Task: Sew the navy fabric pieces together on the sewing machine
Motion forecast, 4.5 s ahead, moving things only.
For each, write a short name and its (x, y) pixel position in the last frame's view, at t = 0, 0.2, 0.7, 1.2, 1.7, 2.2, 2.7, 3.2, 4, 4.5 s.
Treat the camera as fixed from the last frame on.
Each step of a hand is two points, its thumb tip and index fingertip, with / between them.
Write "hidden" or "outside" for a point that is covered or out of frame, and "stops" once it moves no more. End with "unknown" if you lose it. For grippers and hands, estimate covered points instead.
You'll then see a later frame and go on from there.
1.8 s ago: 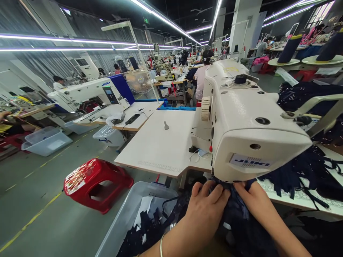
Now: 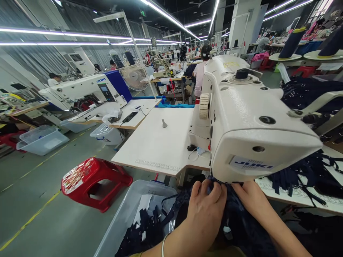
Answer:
navy patterned garment with straps: (234, 216) (239, 216) (239, 218) (237, 218) (238, 216) (236, 214) (230, 206) (253, 218) (236, 224) (230, 224)
left hand: (220, 196)/(224, 185) (237, 211)/(229, 187) (226, 208)/(233, 193) (224, 200)/(228, 188) (227, 202)/(229, 189) (226, 202)/(226, 187) (224, 199)/(225, 186) (250, 231)/(236, 199) (223, 199)/(226, 192) (219, 200)/(226, 198)
right hand: (230, 177)/(230, 183) (232, 177)/(232, 182) (233, 181)/(236, 187) (232, 179)/(235, 188) (231, 179)/(237, 190) (232, 180)/(242, 192) (227, 187)/(229, 200) (281, 206)/(265, 203) (271, 180)/(255, 194) (236, 187)/(236, 187)

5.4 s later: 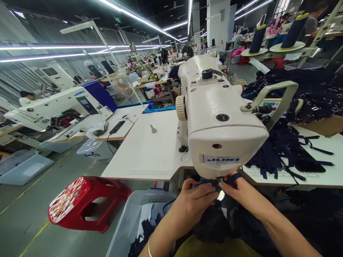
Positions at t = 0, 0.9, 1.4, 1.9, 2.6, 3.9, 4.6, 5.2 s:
navy patterned garment with straps: (220, 220) (228, 212) (231, 212) (231, 211) (230, 213) (231, 210) (228, 214) (225, 226)
left hand: (210, 200)/(220, 196) (221, 198)/(218, 185) (223, 197)/(218, 183) (222, 196)/(218, 182) (225, 204)/(217, 182) (227, 201)/(218, 183) (224, 203)/(220, 184) (221, 224)/(208, 240)
right hand: (218, 182)/(220, 179) (216, 167)/(213, 166) (216, 167)/(214, 169) (218, 168)/(215, 168) (218, 168)/(216, 171) (215, 168)/(214, 171) (229, 197)/(225, 192) (228, 212)/(223, 214)

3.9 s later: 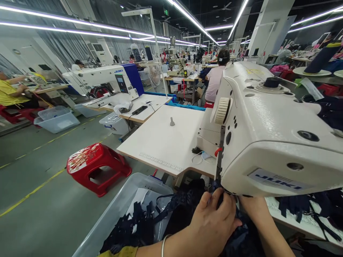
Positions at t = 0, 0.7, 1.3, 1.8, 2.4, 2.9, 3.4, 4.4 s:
navy patterned garment with straps: (241, 232) (237, 234) (236, 245) (232, 238) (239, 234) (240, 232) (246, 220) (204, 208)
left hand: (240, 220)/(233, 198) (237, 221)/(237, 200) (231, 241)/(212, 251) (226, 225)/(238, 214) (234, 216)/(234, 200) (236, 215)/(234, 198) (227, 208)/(231, 196) (177, 184)/(189, 169)
right hand: (230, 181)/(228, 184) (241, 217)/(235, 209) (244, 233)/(236, 233) (234, 201)/(234, 199) (238, 190)/(237, 189) (236, 189)/(236, 190) (252, 199)/(254, 207) (241, 200)/(242, 196)

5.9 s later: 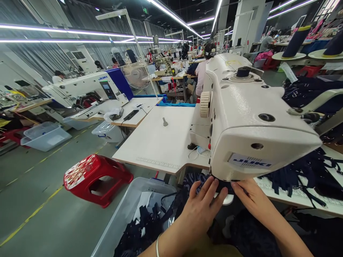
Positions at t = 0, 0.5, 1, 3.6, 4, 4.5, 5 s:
navy patterned garment with straps: (213, 194) (213, 194) (213, 194) (222, 228) (226, 231) (229, 234) (230, 234)
left hand: (216, 203)/(226, 190) (218, 205)/(226, 191) (219, 206)/(225, 191) (218, 194)/(214, 198) (221, 206)/(224, 206) (225, 213)/(228, 203) (227, 211)/(230, 207)
right hand: (232, 184)/(223, 181) (231, 182)/(224, 179) (231, 182)/(224, 184) (244, 212)/(241, 203) (234, 207)/(230, 199) (237, 207)/(232, 202) (238, 213)/(230, 202)

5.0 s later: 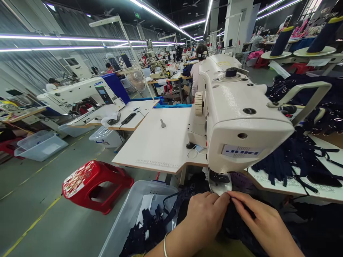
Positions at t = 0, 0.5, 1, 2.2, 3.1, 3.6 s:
navy patterned garment with straps: (229, 223) (237, 223) (229, 216) (240, 220) (234, 216) (232, 203)
left hand: (226, 202)/(228, 199) (232, 209)/(231, 209) (217, 202)/(218, 195) (241, 221)/(238, 220) (232, 206)/(233, 203) (228, 206)/(230, 195)
right hand: (236, 204)/(228, 194) (245, 206)/(237, 193) (246, 207)/(243, 208) (244, 219)/(248, 223) (236, 198)/(232, 196) (225, 179)/(226, 175)

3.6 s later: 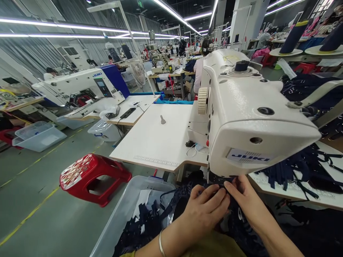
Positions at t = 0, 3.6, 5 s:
navy patterned garment with straps: (230, 207) (223, 211) (183, 203)
left hand: (226, 210)/(230, 198) (179, 197)/(178, 192) (212, 210)/(214, 222)
right hand: (225, 181)/(226, 177) (275, 209)/(268, 209) (257, 222)/(245, 221)

